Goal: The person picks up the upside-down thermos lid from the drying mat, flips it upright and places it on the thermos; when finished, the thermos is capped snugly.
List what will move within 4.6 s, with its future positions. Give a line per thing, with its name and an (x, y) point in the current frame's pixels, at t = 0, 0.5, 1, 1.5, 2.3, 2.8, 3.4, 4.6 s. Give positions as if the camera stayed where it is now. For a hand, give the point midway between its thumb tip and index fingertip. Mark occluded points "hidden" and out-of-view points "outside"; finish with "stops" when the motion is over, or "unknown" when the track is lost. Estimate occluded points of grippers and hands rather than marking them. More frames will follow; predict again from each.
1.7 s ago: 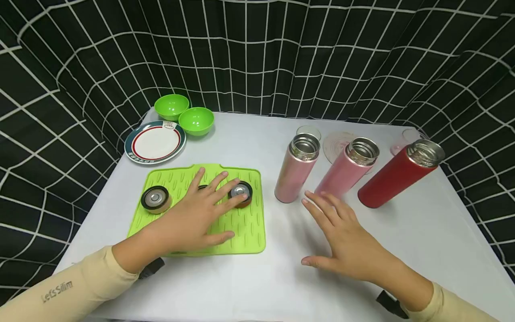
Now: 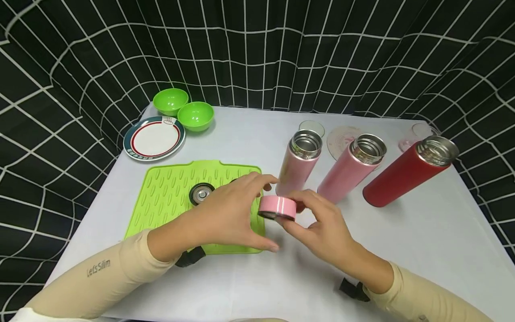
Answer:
pink thermos lid with steel top: (278, 207) (293, 147) (311, 138) (308, 139) stops
left hand: (283, 215) (300, 153) (318, 140) (318, 140) (313, 139) (313, 140) (312, 142) (317, 144)
right hand: (284, 211) (313, 176) (297, 168) stops

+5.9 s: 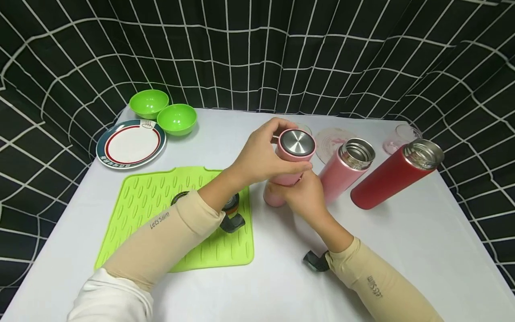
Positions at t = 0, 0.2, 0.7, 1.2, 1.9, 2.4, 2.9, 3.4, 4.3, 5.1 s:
pink thermos lid with steel top: (183, 199) (183, 199) (183, 199) (183, 199) (183, 199) (187, 205) (188, 206) (256, 229) (277, 230) (313, 203)
pink thermos bottle: (344, 172) (344, 172) (344, 172) (344, 172) (344, 172) (344, 172) (344, 172) (344, 172) (344, 172) (309, 227)
left hand: (307, 147) (307, 148) (307, 149) (306, 149) (249, 147) (196, 203) (194, 209) (255, 226) (282, 235) (311, 209)
right hand: (282, 176) (283, 175) (282, 174) (283, 172) (294, 190) (298, 218) (298, 220) (272, 228) (319, 223) (300, 231)

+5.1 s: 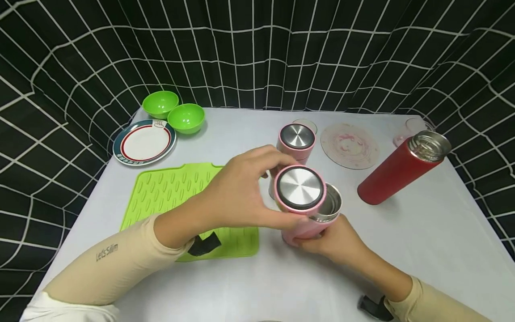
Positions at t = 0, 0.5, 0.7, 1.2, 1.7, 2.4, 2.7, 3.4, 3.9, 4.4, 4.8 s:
pink thermos lid with steel top: (299, 190) (316, 204) stops
pink thermos bottle: (310, 220) (300, 225) stops
left hand: (305, 199) (322, 208) (321, 208) (324, 208) (325, 205) (324, 204) (323, 204) (320, 203) (323, 206) stops
right hand: (301, 224) (293, 231) stops

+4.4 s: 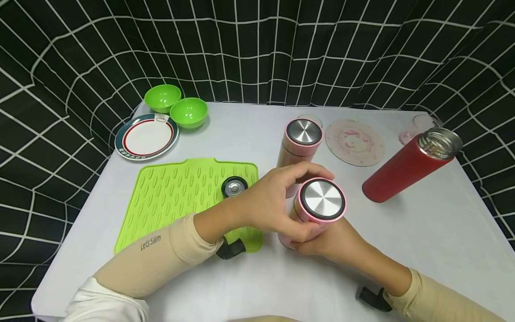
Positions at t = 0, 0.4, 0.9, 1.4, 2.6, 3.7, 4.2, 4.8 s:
pink thermos lid with steel top: (321, 201) (321, 203) (322, 202) (321, 203) (321, 203) (343, 201) (366, 145) (367, 139)
pink thermos bottle: (303, 223) (303, 224) (303, 223) (302, 224) (302, 223) (323, 218) (345, 170) (346, 166)
left hand: (329, 204) (330, 206) (331, 207) (330, 205) (333, 207) (300, 190) (240, 183) (240, 196)
right hand: (297, 232) (296, 230) (297, 233) (297, 235) (299, 234) (312, 230) (334, 184) (336, 178)

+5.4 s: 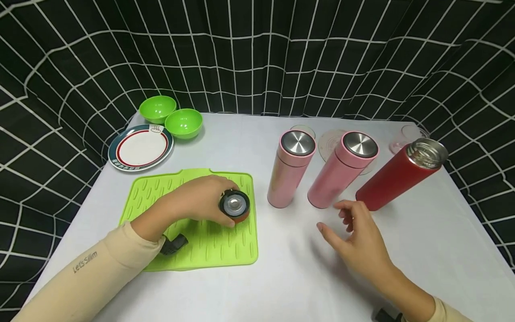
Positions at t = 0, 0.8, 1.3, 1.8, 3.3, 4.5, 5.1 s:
red thermos lid with steel top: (235, 205) (289, 248) (297, 230) (276, 207) (318, 211) (317, 213) (317, 215)
red thermos bottle: (400, 175) (400, 175) (400, 175) (400, 175) (298, 233) stops
left hand: (243, 211) (294, 250) (307, 236) (290, 212) (328, 215) stops
right hand: (331, 218) (297, 242) (313, 241) (429, 180) (292, 245) stops

